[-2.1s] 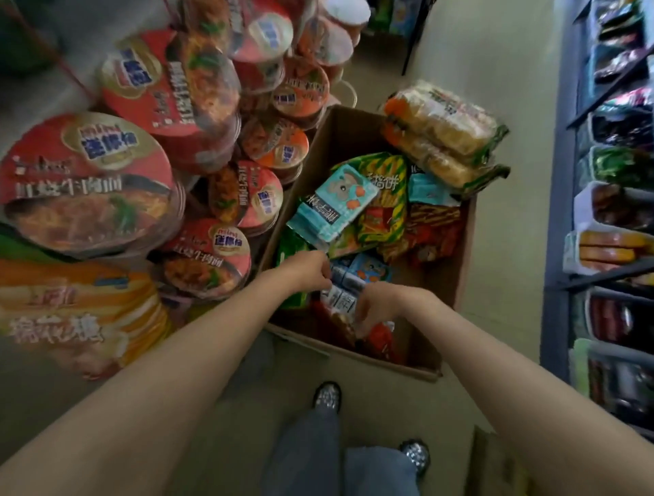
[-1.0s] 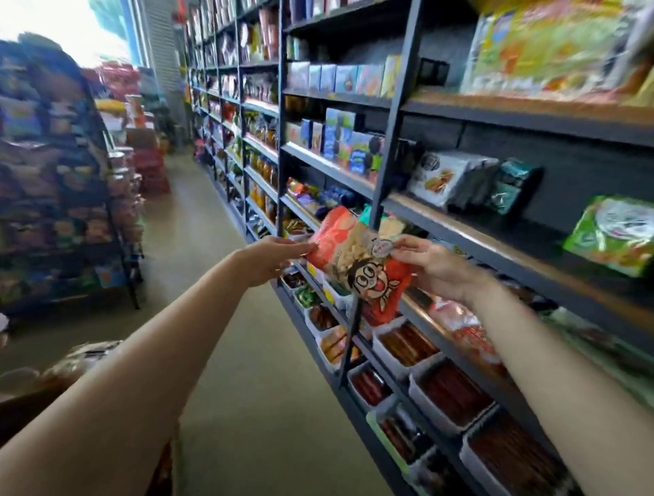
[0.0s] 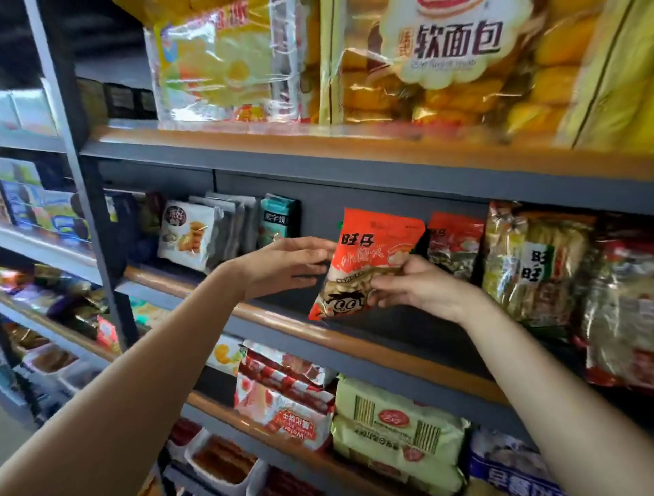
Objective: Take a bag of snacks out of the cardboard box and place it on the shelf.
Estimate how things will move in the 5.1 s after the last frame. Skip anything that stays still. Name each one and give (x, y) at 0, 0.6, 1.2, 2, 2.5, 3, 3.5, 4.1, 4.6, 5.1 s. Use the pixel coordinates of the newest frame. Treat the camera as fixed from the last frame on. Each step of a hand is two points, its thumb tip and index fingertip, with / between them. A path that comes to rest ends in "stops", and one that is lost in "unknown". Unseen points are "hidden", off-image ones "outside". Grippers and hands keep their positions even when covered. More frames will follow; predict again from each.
red snack bag with cartoon boy: (365, 264) (449, 268) (438, 281) hidden hidden hidden hidden (442, 286) stops
teal koala biscuit bag: hidden hidden hidden hidden hidden hidden hidden (228, 382) (255, 260) (247, 232)
left hand: (334, 257)/(343, 252) (428, 285)/(428, 273) (411, 279)/(417, 276) outside unknown
right hand: (370, 288)/(366, 267) (449, 279)/(453, 272) (457, 269)/(465, 244) outside unknown

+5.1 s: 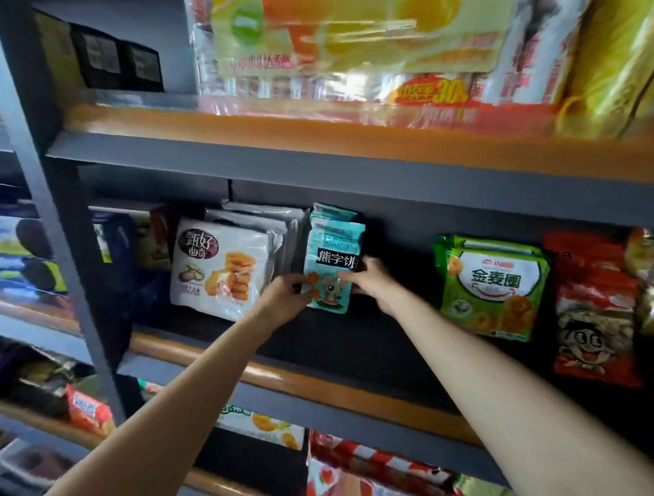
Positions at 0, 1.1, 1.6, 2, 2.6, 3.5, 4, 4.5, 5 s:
green ring biscuit bag: hidden hidden hidden hidden hidden hidden hidden (368, 300) (493, 287)
left hand: (311, 294)/(314, 281) outside unknown
right hand: (335, 273)/(341, 262) (357, 481)/(352, 432) unknown

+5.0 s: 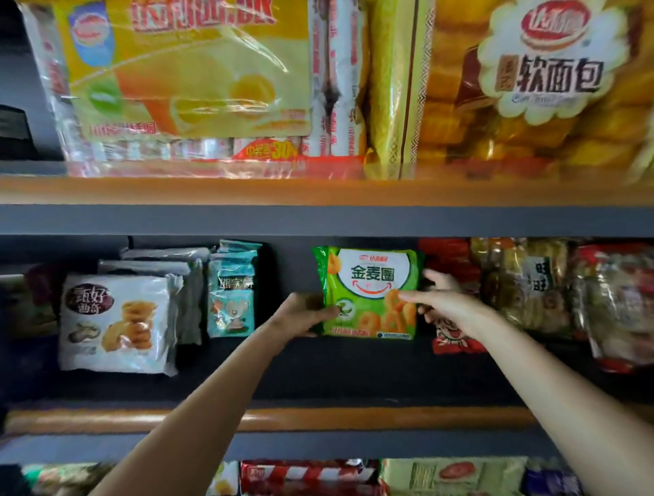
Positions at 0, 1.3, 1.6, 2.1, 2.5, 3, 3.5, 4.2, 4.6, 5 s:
green ring biscuit bag: (369, 292) (390, 319) stops
green and yellow striped finger biscuit bag: hidden hidden hidden hidden hidden hidden hidden (279, 295) (294, 282) (298, 277)
left hand: (337, 313)/(336, 305) outside unknown
right hand: (397, 299)/(405, 277) outside unknown

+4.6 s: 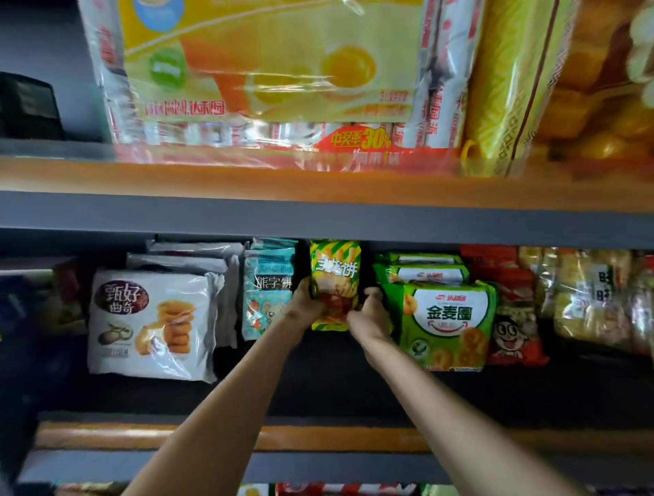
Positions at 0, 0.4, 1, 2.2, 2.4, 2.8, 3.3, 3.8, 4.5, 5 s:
left hand: (338, 305)/(325, 285) (327, 307)/(309, 284) (247, 373)/(224, 351) unknown
right hand: (355, 315)/(362, 293) (339, 316)/(332, 308) (360, 350)/(338, 339) unknown

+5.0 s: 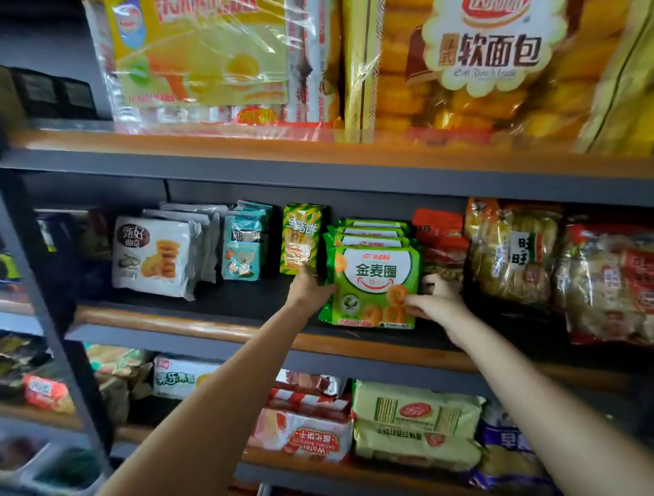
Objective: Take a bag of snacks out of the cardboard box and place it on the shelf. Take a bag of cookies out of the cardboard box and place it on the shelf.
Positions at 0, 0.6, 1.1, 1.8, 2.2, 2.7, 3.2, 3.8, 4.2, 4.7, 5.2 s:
orange rice cracker pack: hidden hidden hidden hidden hidden hidden (350, 412) (485, 288) (537, 276) (538, 272) (556, 218)
left hand: (335, 288)/(316, 274) outside unknown
right hand: (399, 301)/(413, 283) (263, 465)/(255, 466) unknown

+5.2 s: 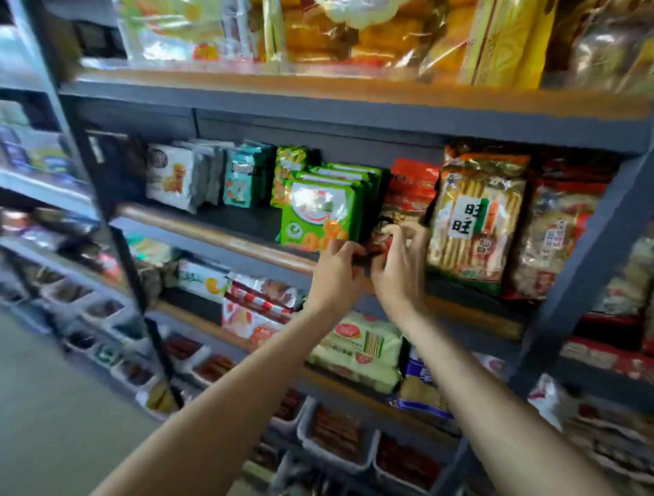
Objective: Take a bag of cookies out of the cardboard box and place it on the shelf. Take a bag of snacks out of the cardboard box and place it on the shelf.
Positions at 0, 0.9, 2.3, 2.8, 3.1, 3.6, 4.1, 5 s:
orange rice cracker pack: hidden outside (209, 225) (449, 216) (469, 232) (466, 235) hidden hidden
right hand: (386, 260)/(386, 232) outside (227, 263)/(244, 243) (443, 243)/(477, 227) (482, 256)/(520, 243) (378, 243)/(382, 212) outside outside

